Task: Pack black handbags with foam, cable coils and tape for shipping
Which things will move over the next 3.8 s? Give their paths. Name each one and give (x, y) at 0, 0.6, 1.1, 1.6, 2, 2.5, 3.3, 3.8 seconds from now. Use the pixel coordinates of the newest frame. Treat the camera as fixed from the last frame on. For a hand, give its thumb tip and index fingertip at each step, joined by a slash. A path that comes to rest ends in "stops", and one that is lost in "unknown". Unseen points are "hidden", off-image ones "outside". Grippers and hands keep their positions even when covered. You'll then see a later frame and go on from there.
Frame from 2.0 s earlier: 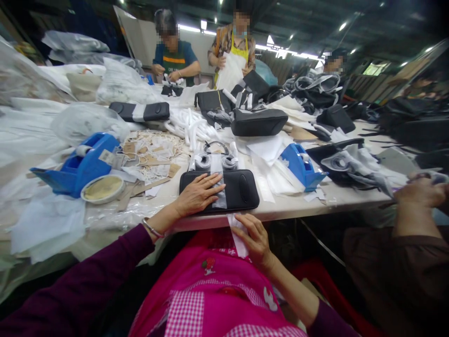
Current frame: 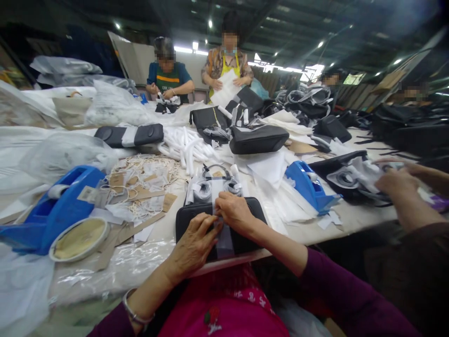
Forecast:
right hand: (219, 206)/(218, 210) (350, 177)/(348, 183) (353, 183)/(348, 181) (350, 213)/(346, 217) (228, 211)/(233, 214) (215, 204)/(215, 204) (221, 185)/(216, 172) (219, 198)/(216, 187)

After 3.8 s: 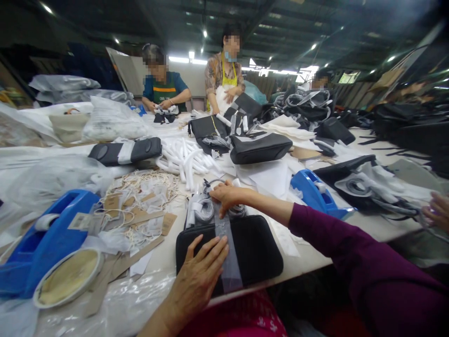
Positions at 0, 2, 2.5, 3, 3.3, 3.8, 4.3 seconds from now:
black handbag with wrapped straps: (229, 243) (202, 198) (107, 136) stops
white paper strip: (227, 245) (205, 203) (113, 138) stops
left hand: (219, 265)/(233, 250) (164, 212)/(165, 196) unknown

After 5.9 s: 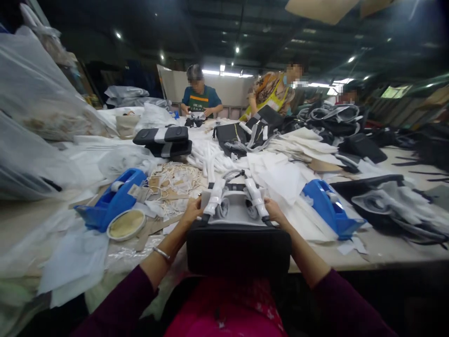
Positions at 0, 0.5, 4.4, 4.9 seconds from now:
black handbag with wrapped straps: (237, 234) (238, 221) (260, 213) (254, 218)
left hand: (214, 210)/(214, 198) (215, 200)/(215, 194) (263, 191)/(275, 198) unknown
right hand: (258, 205)/(254, 205) (256, 197)/(253, 192) (287, 220)/(279, 218) (275, 226)/(284, 215)

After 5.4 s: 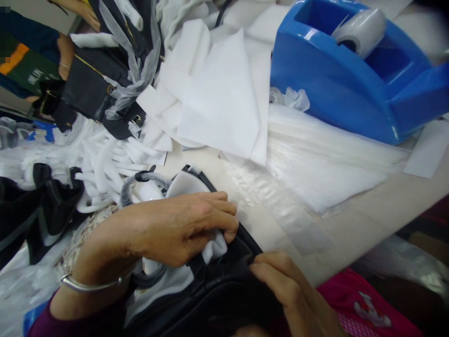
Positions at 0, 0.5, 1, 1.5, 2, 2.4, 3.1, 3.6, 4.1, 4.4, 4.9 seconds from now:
black handbag with wrapped straps: (207, 281) (201, 290) (193, 297) (184, 295) (181, 319) (182, 320) (207, 291) (184, 303) (189, 301) (184, 313) (166, 324)
left hand: (211, 234)/(227, 251) (202, 222)/(217, 232) (202, 212)/(216, 219) (202, 212)/(221, 221) (215, 247)/(240, 264) (202, 243)/(221, 259) (204, 237)/(225, 256) (209, 238)/(233, 231) outside/(117, 318) outside/(135, 327) outside/(140, 326)
right hand: (249, 315)/(247, 269) (248, 313)/(261, 318) (241, 295)/(240, 281) (230, 315)/(237, 317) (234, 313)/(236, 335) (233, 312)/(243, 329) (249, 257)/(223, 271) (245, 248)/(227, 228) (257, 281)/(238, 224) (245, 298)/(234, 239) (223, 313)/(222, 265)

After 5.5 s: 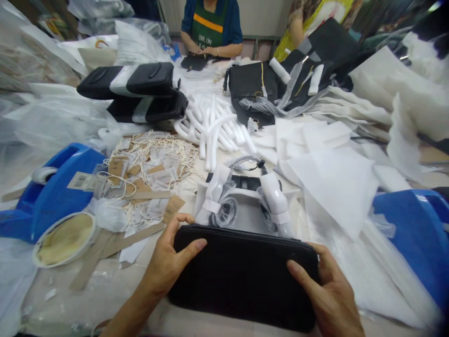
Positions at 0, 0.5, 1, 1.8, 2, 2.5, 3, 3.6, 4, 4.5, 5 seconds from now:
black handbag with wrapped straps: (242, 262) (241, 260) (238, 263) (237, 271) (235, 261) (239, 255) (233, 250) (233, 248) (241, 256) (244, 251) (243, 251)
left hand: (203, 238)/(191, 226) (233, 257)/(259, 237) (233, 255)/(257, 235) (218, 205)/(212, 191) (216, 194)/(212, 186) (220, 191)/(214, 177) (254, 162)/(259, 164) (237, 162)/(233, 158) (249, 174)/(256, 176) (241, 164)/(244, 155) (236, 169)/(237, 165)
right hand: (290, 261)/(296, 251) (291, 260)/(297, 242) (266, 216)/(268, 205) (244, 218)/(235, 215) (249, 217)/(235, 205) (245, 208)/(238, 190) (245, 208)/(238, 190) (247, 210)/(240, 191) (250, 215)/(240, 198) (252, 161)/(249, 152) (263, 167)/(263, 156)

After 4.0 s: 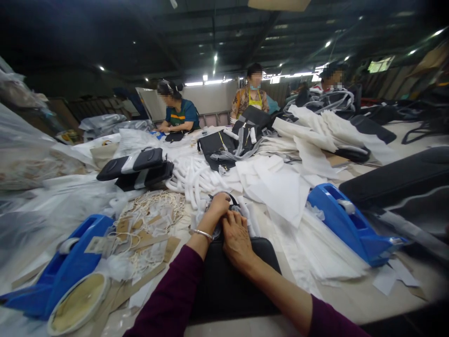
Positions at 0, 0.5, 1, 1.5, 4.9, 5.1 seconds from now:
brown hang tag with string: hidden hidden hidden hidden (117, 209) (135, 191)
left hand: (224, 204)/(230, 204) (216, 198)/(217, 192) (214, 202)/(215, 200) (212, 202)/(216, 199) unknown
right hand: (228, 231)/(219, 221) (223, 194)/(220, 189) (232, 196)/(231, 189) (242, 199)/(244, 199) (122, 190)/(119, 189) (140, 172)/(139, 170)

